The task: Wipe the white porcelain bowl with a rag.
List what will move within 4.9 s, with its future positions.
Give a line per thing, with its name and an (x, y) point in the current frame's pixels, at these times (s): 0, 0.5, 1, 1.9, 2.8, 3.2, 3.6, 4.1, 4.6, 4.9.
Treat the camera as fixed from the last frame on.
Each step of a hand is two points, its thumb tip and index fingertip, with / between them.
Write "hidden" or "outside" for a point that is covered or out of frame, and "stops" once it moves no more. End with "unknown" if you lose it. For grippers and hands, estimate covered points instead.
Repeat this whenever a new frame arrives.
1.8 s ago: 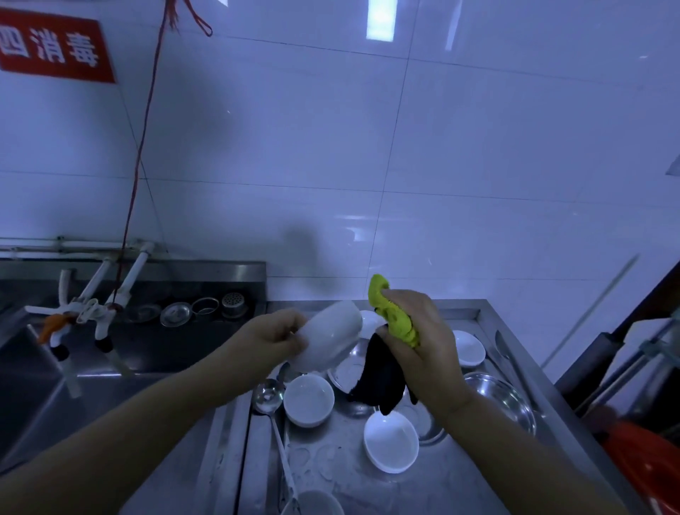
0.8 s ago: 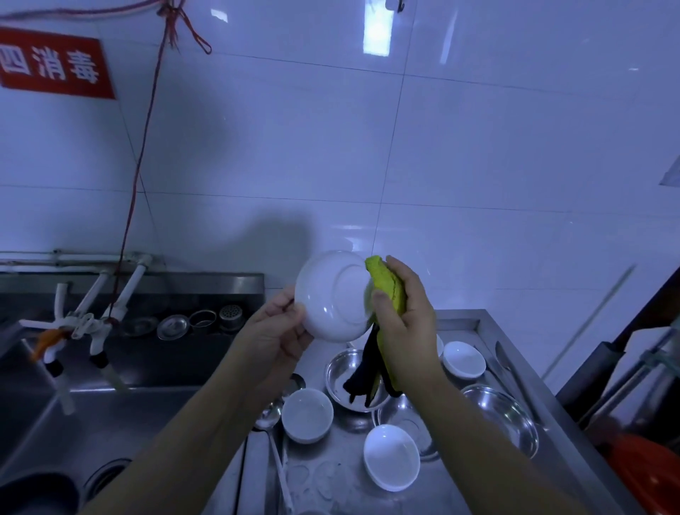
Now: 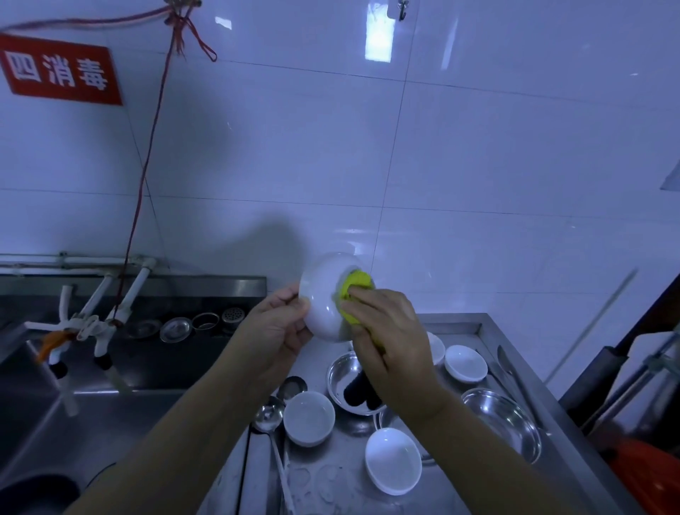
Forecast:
yellow-green and black rag: (355, 293) (336, 298) (339, 291) (365, 285) (494, 468) (496, 482) (470, 484) (440, 490) (432, 486) (411, 466)
white porcelain bowl: (330, 296) (321, 275) (322, 284) (349, 324) (395, 423) (401, 445) (391, 458) stops
white porcelain bowl: outside outside outside outside outside outside outside outside (323, 498) (317, 450)
left hand: (311, 301)/(327, 282) (311, 283)/(320, 273) (324, 298)/(333, 287) (342, 308)/(359, 308) (396, 448)/(399, 440) (370, 512)/(384, 496) (358, 485)/(364, 470) (294, 505)/(299, 509) (296, 503)/(308, 480) (302, 478)/(305, 440)
right hand: (361, 316)/(345, 297) (334, 325)/(327, 294) (343, 313)/(329, 290) (376, 295)/(352, 280) (495, 422)/(483, 406) (494, 438)/(485, 422) (467, 435)/(458, 419) (438, 439)/(429, 423) (436, 433)/(425, 413) (404, 407)/(396, 399)

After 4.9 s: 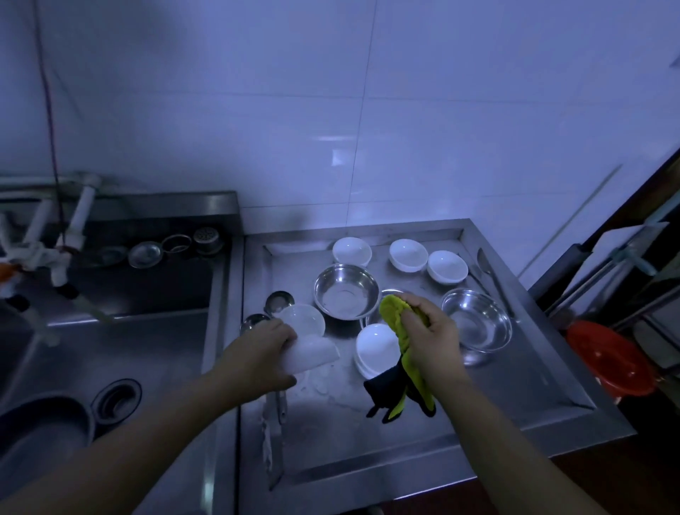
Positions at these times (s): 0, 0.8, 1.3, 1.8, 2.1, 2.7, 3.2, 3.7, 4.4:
yellow-green and black rag: (402, 359) (300, 234) (287, 200) (325, 239) (331, 255) (324, 213) (303, 222) (312, 232) (306, 215)
white porcelain bowl: (308, 354) (275, 253) (284, 188) (302, 218) (298, 223) (297, 224) (319, 193) (324, 196) (327, 177)
left hand: (296, 378)/(296, 346) (267, 255)/(270, 252) (251, 196)/(267, 178) (270, 197)/(291, 181) (263, 206)/(280, 188) (273, 203)/(283, 189) (287, 187)/(298, 162) (300, 171)/(323, 148) (299, 190)/(299, 148)
right hand: (395, 308)/(387, 301) (293, 254)/(300, 235) (273, 255)/(246, 228) (331, 221)/(321, 179) (327, 252)/(337, 221) (325, 257)/(339, 234) (280, 272)/(290, 218) (326, 244)/(311, 235) (304, 229)/(293, 216)

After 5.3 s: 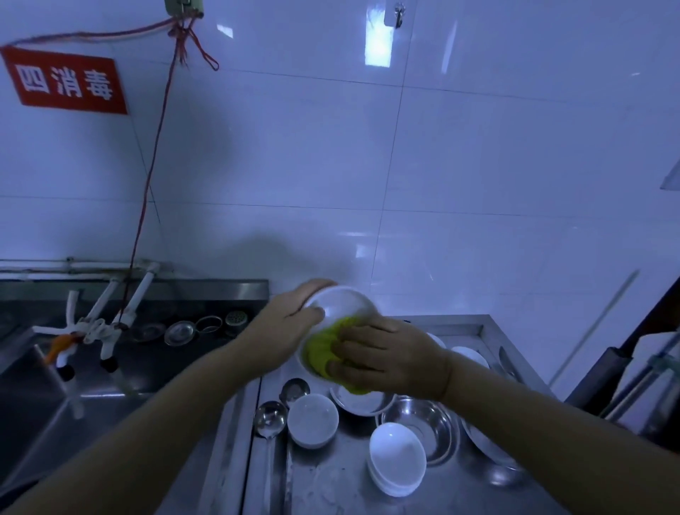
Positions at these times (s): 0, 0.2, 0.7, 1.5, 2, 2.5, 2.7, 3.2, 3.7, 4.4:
yellow-green and black rag: (328, 348) (328, 320) (320, 363) (328, 355) (353, 339) (364, 304) (372, 298) (383, 300) (373, 280) (372, 296)
white porcelain bowl: (337, 327) (337, 303) (325, 343) (331, 333) (331, 358) (339, 328) (347, 325) (345, 295) (341, 296) (336, 290)
left hand: (323, 309)/(348, 291) (321, 295)/(337, 262) (314, 320)/(342, 304) (316, 321)/(321, 286) (317, 381)/(311, 376) (344, 324)/(360, 317) (351, 329)/(362, 312) (318, 305)/(334, 288) (322, 304)/(336, 291) (322, 285)/(332, 274)
right hand: (339, 356)/(331, 352) (338, 329)/(330, 327) (334, 364)/(327, 362) (336, 359)/(331, 359) (364, 357)/(354, 333) (349, 342)/(343, 310) (362, 307)/(349, 287) (382, 294)/(376, 267) (375, 296)/(364, 282) (371, 310)/(362, 282)

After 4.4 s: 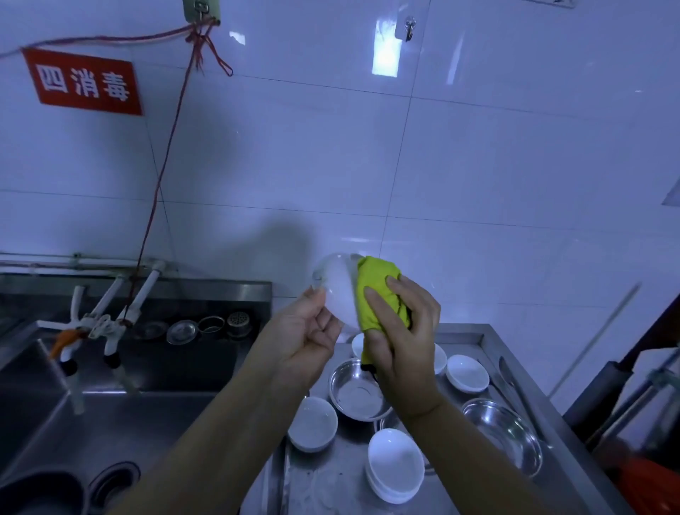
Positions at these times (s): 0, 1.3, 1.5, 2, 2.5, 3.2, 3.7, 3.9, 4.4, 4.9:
yellow-green and black rag: (378, 299) (308, 295) (294, 309) (447, 484) (473, 499) (439, 450) (428, 463) (417, 462) (376, 455) (292, 340)
white porcelain bowl: (342, 293) (296, 342) (288, 357) (361, 404) (398, 449) (396, 456) stops
white porcelain bowl: (312, 424) (312, 424) (312, 424) (312, 424) (312, 424) (315, 419) (312, 433) (308, 434) (300, 402) (277, 353)
left hand: (330, 288)/(339, 278) (285, 326)/(303, 324) (279, 339)/(293, 341) (354, 400)/(347, 415) (384, 475)/(391, 480) (321, 443)/(318, 445) (309, 452)/(300, 438) (299, 449)/(293, 434) (284, 426)/(277, 400) (268, 344)/(262, 349)
right hand: (378, 313)/(369, 286) (307, 317)/(293, 297) (298, 327)/(282, 312) (459, 433)/(457, 413) (474, 452)/(470, 432) (440, 411)/(433, 396) (429, 423)/(422, 404) (418, 421)/(412, 402) (374, 408)/(371, 389) (286, 366)/(285, 348)

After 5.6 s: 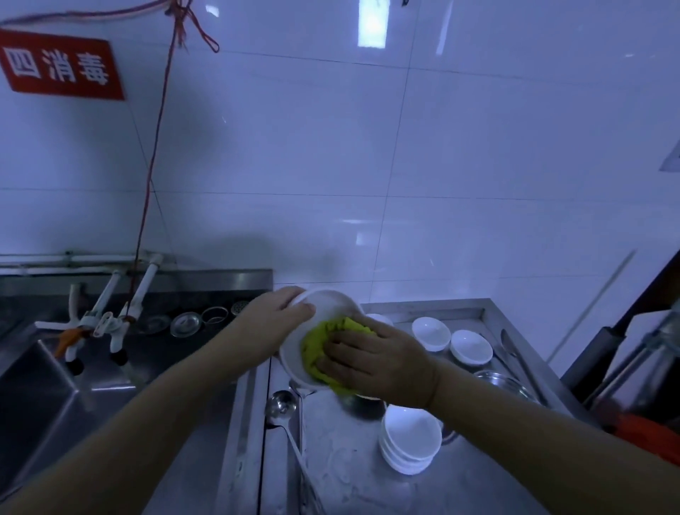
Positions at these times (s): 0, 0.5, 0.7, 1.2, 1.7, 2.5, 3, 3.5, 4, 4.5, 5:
yellow-green and black rag: (329, 348) (331, 336) (330, 334) (335, 334) (333, 332) (347, 321) (345, 321) (337, 357) (375, 378) (390, 328) (384, 311)
white porcelain bowl: (321, 336) (338, 310) (330, 318) (330, 318) (338, 309) (347, 297) (338, 319) (344, 318) (352, 331) (350, 334) (353, 326)
left hand: (311, 302)/(324, 302) (322, 290)/(338, 275) (325, 287)/(346, 274) (334, 287)/(349, 274) (327, 281)/(343, 268) (337, 287)/(343, 263) (329, 295)/(338, 272) (335, 288)/(349, 273) (333, 355)/(344, 350) (352, 343)/(362, 342) (352, 325)/(370, 317)
right hand: (332, 353)/(325, 348) (335, 340)/(330, 330) (339, 336)/(334, 330) (340, 334)/(330, 330) (339, 334)/(330, 328) (348, 329)/(340, 322) (367, 344)/(345, 327) (357, 367)/(333, 345) (369, 380)/(356, 364) (369, 331)/(378, 288) (373, 291)/(357, 279)

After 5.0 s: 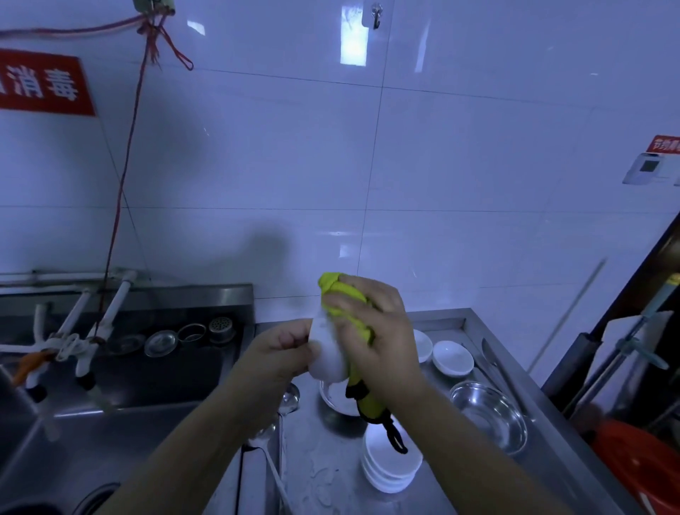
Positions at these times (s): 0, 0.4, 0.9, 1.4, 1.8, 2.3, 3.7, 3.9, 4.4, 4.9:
yellow-green and black rag: (353, 329) (355, 303) (341, 289) (301, 286) (325, 346) (283, 373) outside outside (532, 496) (470, 447)
white porcelain bowl: (328, 343) (308, 292) (311, 304) (289, 305) (301, 312) (270, 331) (452, 488) (449, 514) stops
left hand: (320, 344)/(339, 336) (277, 312)/(295, 292) (282, 317)/(301, 300) (304, 313)/(314, 303) (270, 314)/(283, 305) (232, 334)/(254, 322) (463, 499)/(468, 497) outside outside (344, 402)/(327, 406)
right hand: (341, 309)/(326, 297) (355, 292)/(346, 261) (355, 302)/(337, 289) (298, 308)/(292, 285) (342, 318)/(326, 292) (303, 339)/(288, 312) (567, 465)/(555, 442) (554, 470)/(544, 445) (519, 447)/(510, 430) (459, 405)/(450, 389)

